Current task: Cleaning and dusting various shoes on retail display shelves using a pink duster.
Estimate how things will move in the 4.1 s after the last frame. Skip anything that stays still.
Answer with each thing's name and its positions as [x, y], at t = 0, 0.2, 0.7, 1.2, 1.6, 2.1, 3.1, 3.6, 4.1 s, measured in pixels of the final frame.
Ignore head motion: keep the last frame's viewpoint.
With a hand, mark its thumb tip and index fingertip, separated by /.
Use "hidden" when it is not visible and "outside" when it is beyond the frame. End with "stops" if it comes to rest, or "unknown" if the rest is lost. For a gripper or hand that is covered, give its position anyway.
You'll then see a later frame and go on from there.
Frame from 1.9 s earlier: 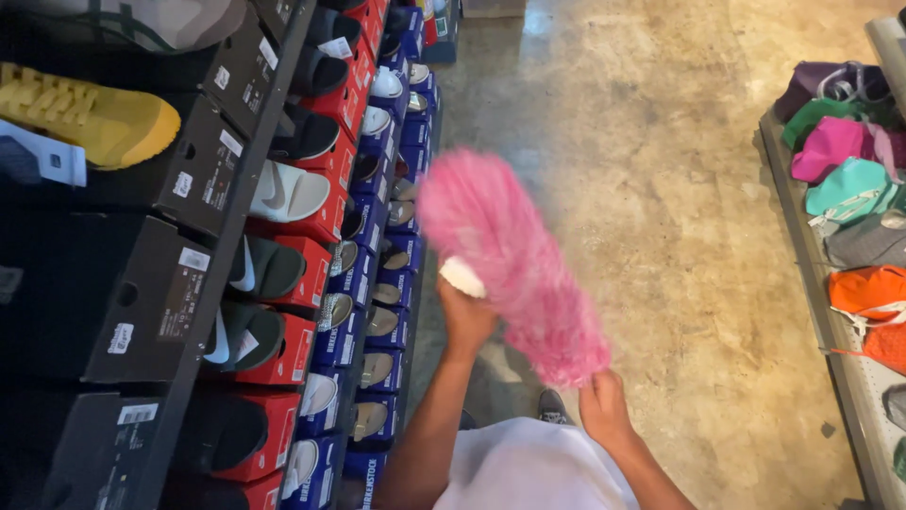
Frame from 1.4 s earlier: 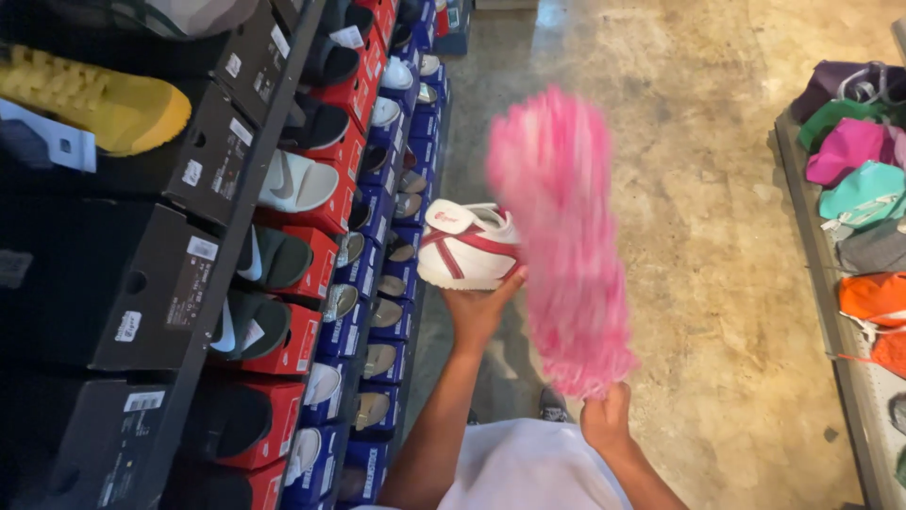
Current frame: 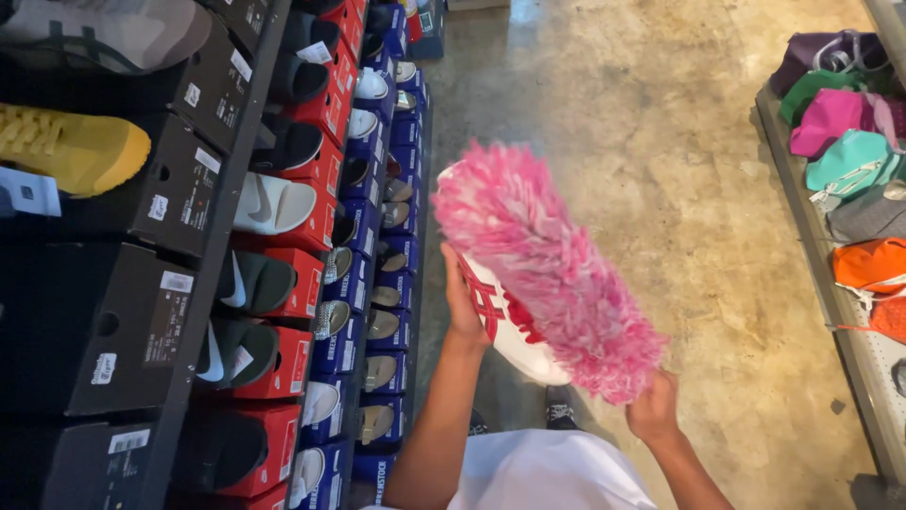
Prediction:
pink fluffy duster: [549, 280] [602, 271] [565, 241] [592, 234] [575, 235] [512, 287] [547, 268] [545, 258] [608, 233]
white sneaker with red stripes and laces: [498, 309] [504, 294] [497, 277] [498, 268] [504, 286] [496, 218] [511, 317] [495, 295] [494, 309]
left hand: [445, 251]/[490, 248] [452, 251]/[491, 237] [455, 242]/[494, 230] [451, 240]/[483, 222] [451, 252]/[501, 248] [455, 266]/[490, 247] [465, 264]/[481, 249] [445, 265]/[492, 261] [451, 271]/[492, 253]
right hand: [629, 376]/[616, 376] [631, 382]/[627, 368] [651, 376]/[647, 378] [640, 380]/[629, 377] [645, 374]/[631, 380] [623, 373]/[629, 373] [639, 382]/[636, 383] [636, 372]/[628, 380] [647, 373]/[623, 372]

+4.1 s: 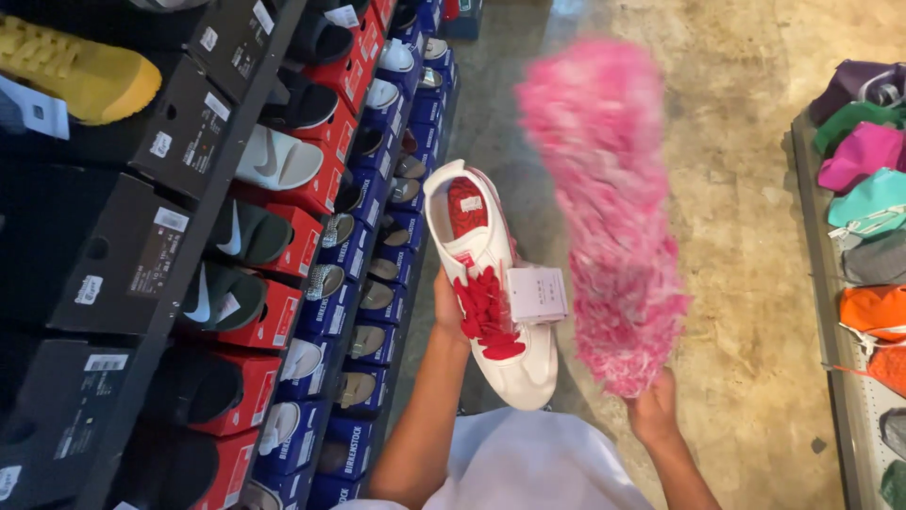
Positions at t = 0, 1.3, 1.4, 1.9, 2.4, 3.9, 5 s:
pink fluffy duster: [612, 224] [566, 223] [540, 241] [537, 230] [545, 180] [256, 103] [224, 83]
white sneaker with red stripes and laces: [488, 290] [511, 274] [514, 292] [475, 277] [362, 280] outside [34, 155]
left hand: [449, 248]/[492, 234] [457, 247]/[502, 229] [462, 253]/[503, 239] [439, 268]/[454, 255] [347, 291]/[344, 262] [139, 238]/outside [162, 214]/[73, 232]
right hand: [634, 367]/[611, 364] [631, 340]/[615, 355] [629, 340]/[629, 353] [616, 354]/[608, 366] [548, 349]/[538, 356] [223, 222]/[247, 198] [184, 201]/[190, 200]

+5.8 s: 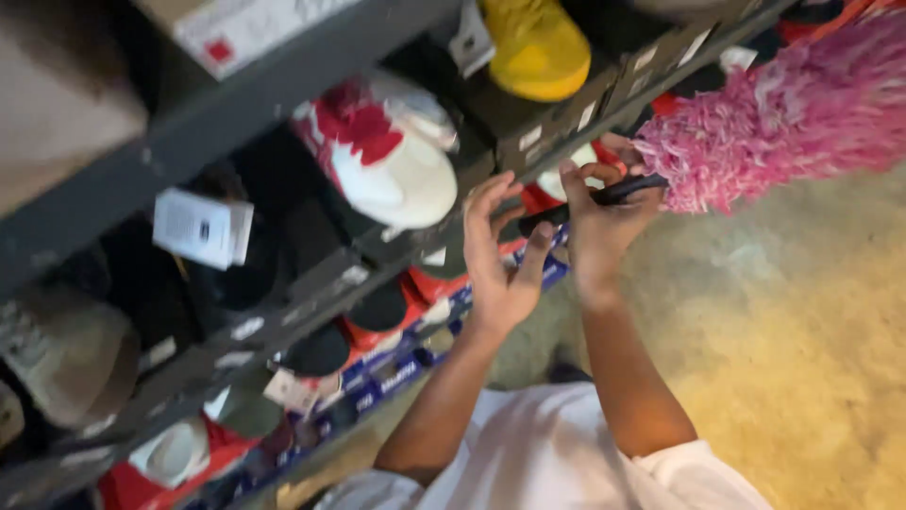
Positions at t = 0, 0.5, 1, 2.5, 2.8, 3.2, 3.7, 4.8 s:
pink fluffy duster: [786, 125] outside [826, 14] [776, 318] [671, 318] [689, 399] [746, 389] [597, 304]
yellow sneaker with black stripes: [532, 42] [532, 42] [536, 60] [600, 264] [601, 334] [627, 374] [641, 346] [537, 338]
left hand: [546, 226]/[504, 180] [578, 172]/[531, 136] [564, 177]/[527, 140] [558, 320]/[585, 291] [577, 324]/[626, 334] [658, 413]/[636, 348] [641, 408]/[645, 358] [527, 311]/[536, 310]
right hand: [568, 166]/[616, 151] [564, 88]/[620, 54] [558, 102]/[607, 59] [652, 466]/[628, 480] [674, 496]/[668, 485] outside outside [639, 476]/[634, 458]

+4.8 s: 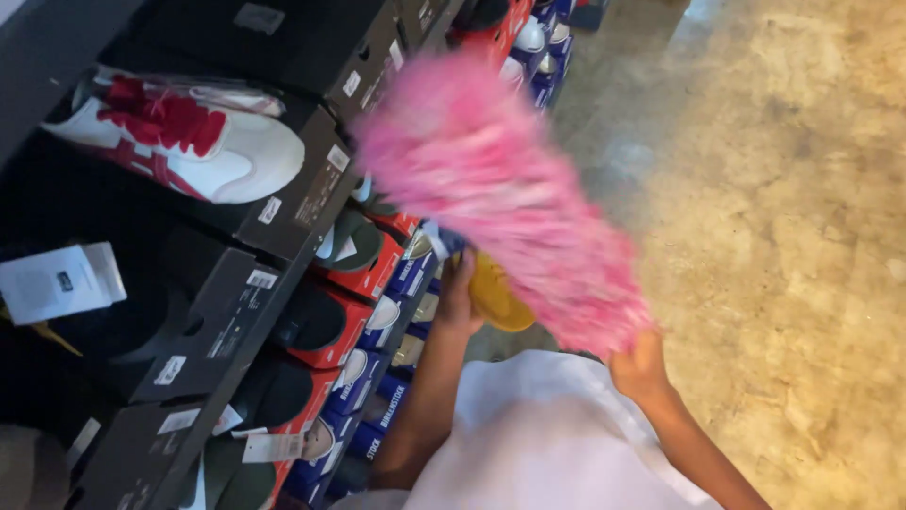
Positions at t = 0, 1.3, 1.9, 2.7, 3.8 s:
pink fluffy duster: [510, 213] [589, 284] [620, 180] [549, 226] [526, 212]
yellow sneaker with black stripes: [495, 288] [591, 170] [626, 242] [533, 153] [526, 213]
left hand: [467, 258]/[477, 257] [553, 243]/[589, 245] [581, 228]/[630, 210] [556, 249]/[541, 217] [535, 278]/[518, 256]
right hand: [612, 332]/[603, 322] [743, 298]/[748, 299] [742, 279]/[744, 286] [678, 299]/[699, 306] [633, 316]/[633, 322]

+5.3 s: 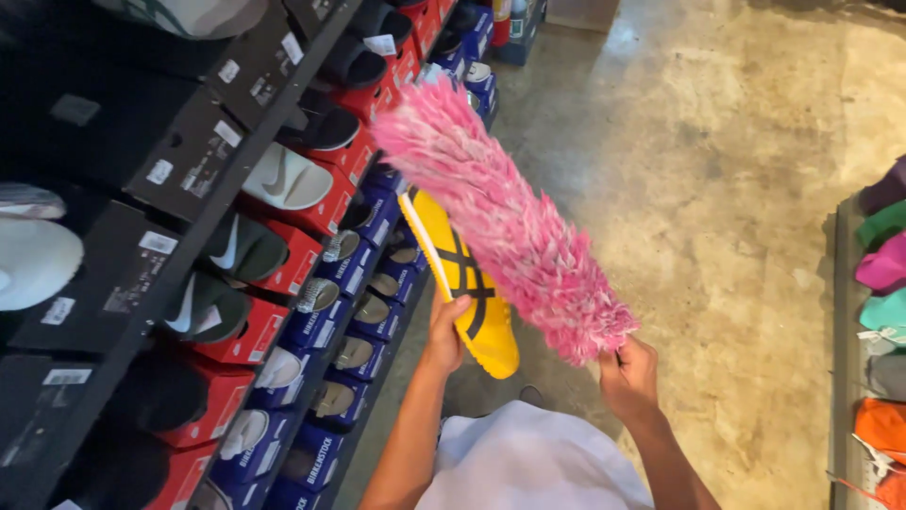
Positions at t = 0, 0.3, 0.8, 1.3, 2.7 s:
pink fluffy duster: [504, 227] [522, 232] [489, 278] [497, 272] [502, 278]
yellow sneaker with black stripes: [464, 283] [491, 279] [486, 219] [531, 230] [497, 330]
left hand: [465, 300]/[466, 262] [505, 294]/[483, 249] [505, 307]/[477, 270] [540, 310]/[511, 262] [459, 287]/[468, 261]
right hand: [602, 344]/[600, 350] [624, 344]/[624, 352] [632, 349]/[641, 359] [648, 337]/[644, 342] [610, 364]/[608, 365]

